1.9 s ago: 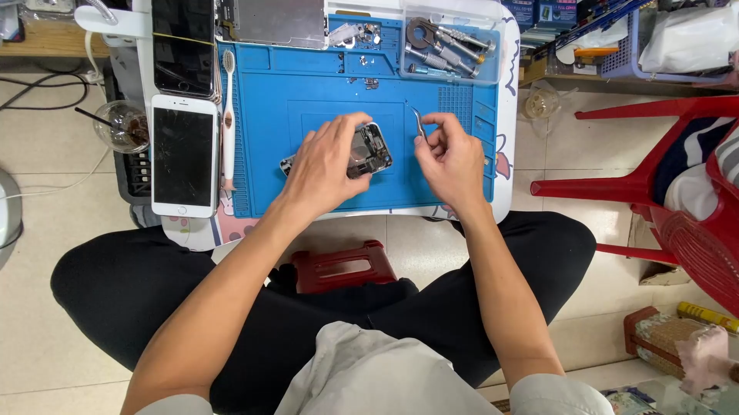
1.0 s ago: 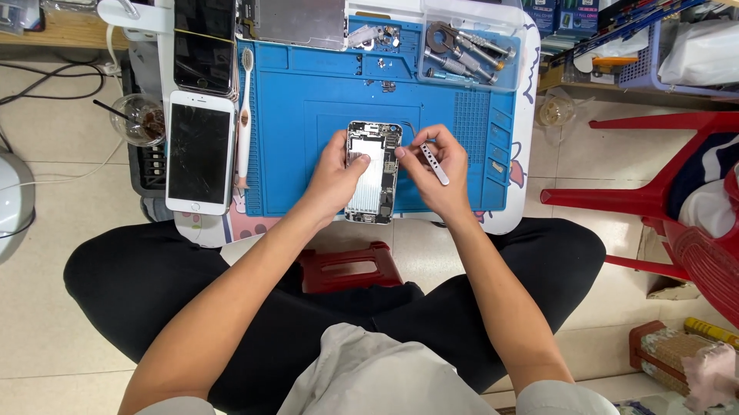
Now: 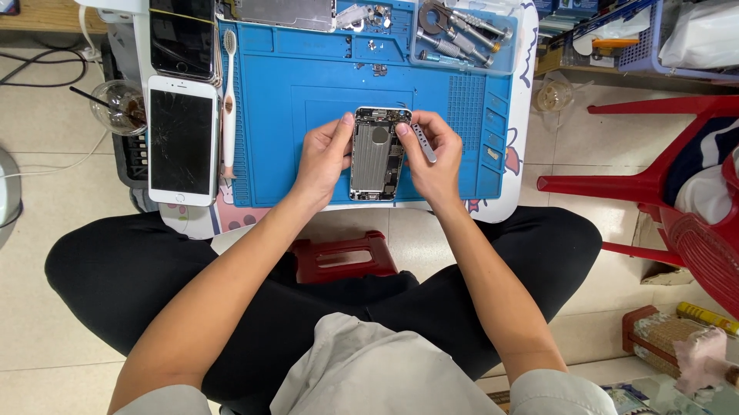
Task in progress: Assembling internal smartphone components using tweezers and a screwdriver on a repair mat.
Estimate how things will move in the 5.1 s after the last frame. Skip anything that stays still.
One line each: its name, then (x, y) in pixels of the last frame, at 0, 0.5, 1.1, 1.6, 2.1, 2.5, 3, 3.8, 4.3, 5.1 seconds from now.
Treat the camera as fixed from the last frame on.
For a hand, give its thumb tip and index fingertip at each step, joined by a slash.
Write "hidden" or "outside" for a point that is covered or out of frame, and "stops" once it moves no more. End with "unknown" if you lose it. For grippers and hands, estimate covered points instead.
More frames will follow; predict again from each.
opened smartphone chassis: (378, 154) (378, 152) (377, 154) (376, 155) (376, 154) (376, 155) (368, 159) stops
curved metal tweezers: (423, 141) (423, 141) (420, 142) (418, 143) (418, 142) (418, 143) (424, 113) (390, 102) (397, 106) (408, 127)
left hand: (352, 118)/(366, 133) (358, 118)/(356, 113) (360, 125)/(353, 118) (361, 125)/(353, 114) (360, 124)/(350, 114) (360, 126)/(352, 115) (350, 130)/(342, 109) (336, 137)/(334, 114) (335, 131)/(338, 112) (349, 109)/(352, 103)
right hand: (401, 124)/(403, 123) (402, 125)/(403, 127) (401, 125)/(402, 126) (402, 127)/(401, 127) (400, 127)/(401, 128) (400, 127)/(401, 127) (413, 108)/(411, 104) (388, 98)/(382, 90) (392, 101)/(386, 93) (393, 121)/(387, 114)

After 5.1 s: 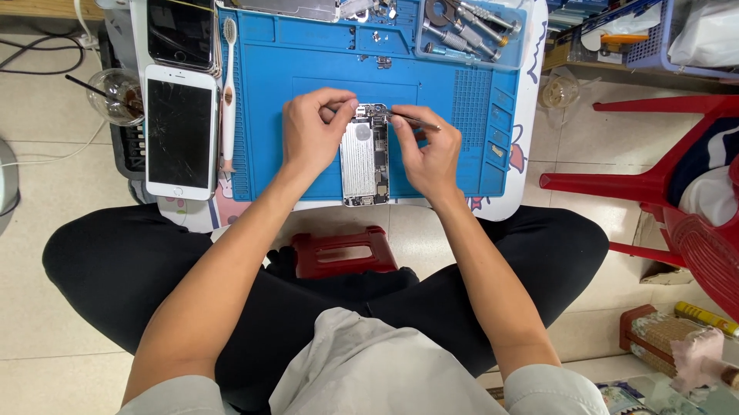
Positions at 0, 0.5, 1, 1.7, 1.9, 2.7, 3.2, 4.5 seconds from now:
curved metal tweezers: (412, 121) (406, 132) (416, 120) (388, 144) (385, 142) (391, 133) (414, 123) (448, 142)
left hand: (351, 102)/(354, 95) (354, 123)/(338, 95) (339, 121)/(338, 102) (338, 124)/(343, 105) (339, 124)/(345, 105) (364, 135)/(359, 118) (366, 127)/(361, 124) (382, 127)/(364, 127)
right hand: (396, 114)/(391, 108) (393, 132)/(392, 124) (405, 118)/(403, 113) (385, 141)/(380, 136) (384, 140)/(380, 135) (387, 132)/(383, 130) (400, 122)/(396, 119) (521, 29)/(512, 17)

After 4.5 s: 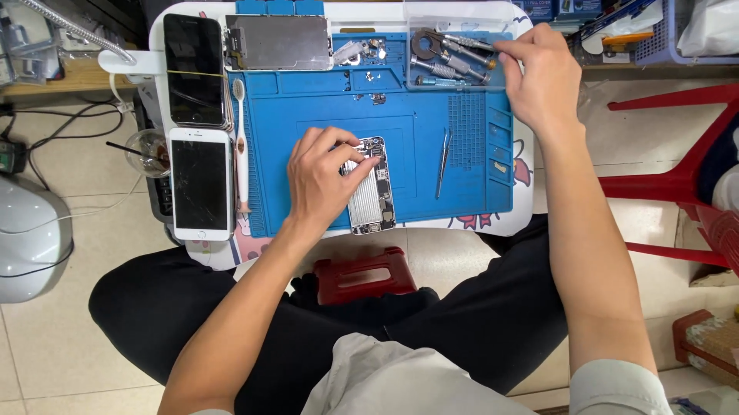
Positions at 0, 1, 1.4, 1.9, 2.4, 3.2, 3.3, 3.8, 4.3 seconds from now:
silver precision screwdriver: (471, 43) (488, 117) (440, 156) (428, 153) (424, 155) (423, 155) (427, 154) (399, 133) (385, 137)
left hand: (379, 160)/(362, 162) (375, 162)/(371, 165) (377, 163)/(368, 166) (379, 167)/(369, 170) (381, 167)/(368, 172) (383, 168)/(370, 161) (389, 178)/(371, 143) (366, 179)/(354, 154) (365, 178)/(357, 157)
right hand: (506, 54)/(496, 43) (489, 115)/(494, 112) (436, 157)/(432, 149) (420, 147)/(415, 150) (416, 149)/(411, 154) (410, 150)/(408, 154) (414, 149)/(411, 152) (386, 132)/(387, 138) (378, 138)/(381, 140)

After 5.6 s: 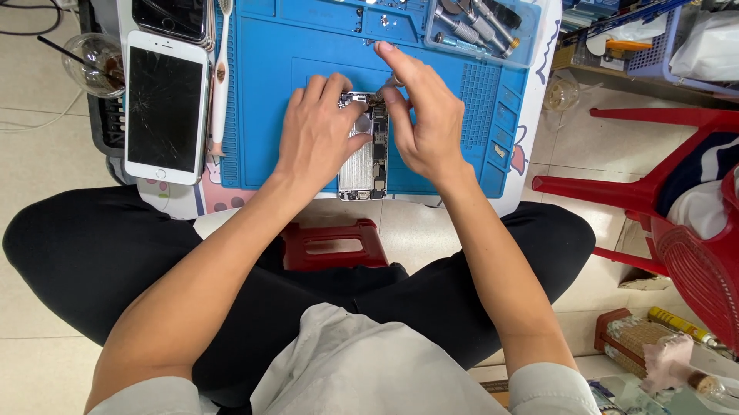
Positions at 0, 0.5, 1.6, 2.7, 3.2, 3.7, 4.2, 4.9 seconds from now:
silver precision screwdriver: (390, 83) (383, 88) (389, 84) (463, 61) (532, 26) (509, 26) (499, 17) (500, 13)
left hand: (368, 136)/(357, 113) (367, 138)/(360, 114) (369, 136)/(355, 108) (368, 134)/(367, 105) (368, 134)/(368, 106) (367, 136)/(368, 104) (353, 113)/(348, 95) (343, 120)/(336, 129)
right hand: (391, 84)/(381, 51) (389, 79)/(382, 50) (387, 80)/(384, 60) (490, 67)/(493, 64) (544, 40)/(542, 33) (517, 43)/(515, 33) (516, 31)/(517, 24) (531, 9)/(534, 16)

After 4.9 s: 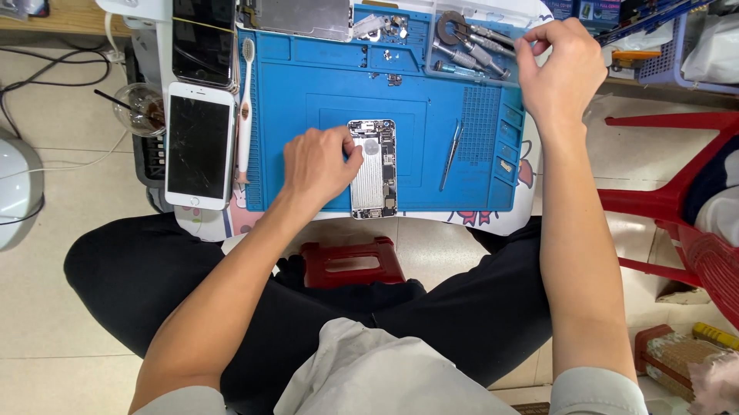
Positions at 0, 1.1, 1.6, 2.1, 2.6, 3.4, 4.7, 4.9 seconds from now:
curved metal tweezers: (450, 154) (465, 131) (442, 120) (411, 89) (399, 84) (404, 88) (415, 118) (416, 119)
tiny metal bracket: (374, 76) (374, 76) (374, 76) (374, 76) (371, 76) (379, 82) (390, 117) (390, 117)
left hand: (354, 146)/(348, 154) (346, 155)/(347, 131) (346, 147)/(351, 129) (374, 152)/(366, 127) (376, 152)/(368, 123) (377, 152)/(368, 124) (379, 158)/(384, 126) (379, 159)/(383, 126)
right hand: (523, 36)/(527, 42) (468, 143)/(471, 146) (444, 126)/(445, 121) (413, 92)/(411, 87) (406, 87)/(404, 83) (414, 91)/(410, 89) (418, 116)/(416, 119) (418, 117)/(416, 120)

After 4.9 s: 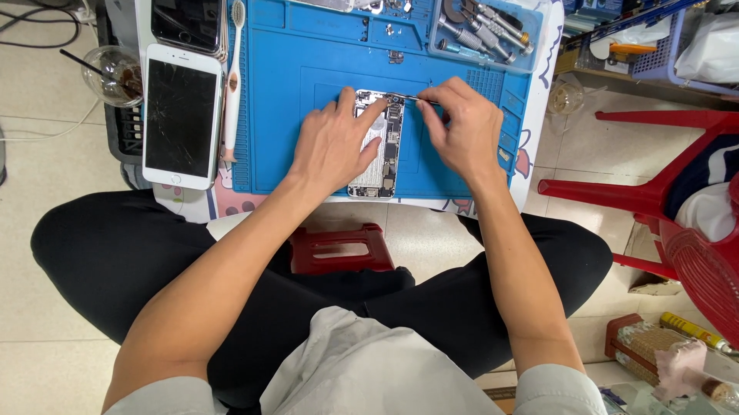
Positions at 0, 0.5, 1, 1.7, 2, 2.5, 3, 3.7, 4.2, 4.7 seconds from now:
curved metal tweezers: (419, 99) (418, 102) (418, 100) (418, 99) (418, 99) (458, 100) (404, 83) (401, 84) (400, 84) (439, 80)
right hand: (421, 97)/(419, 100) (421, 100)/(419, 103) (421, 100)/(421, 102) (420, 99)/(419, 98) (420, 98)/(420, 99) (470, 110)/(462, 99) (405, 107)/(390, 103) (402, 109)/(392, 103) (403, 111)/(393, 98) (416, 108)/(417, 79)

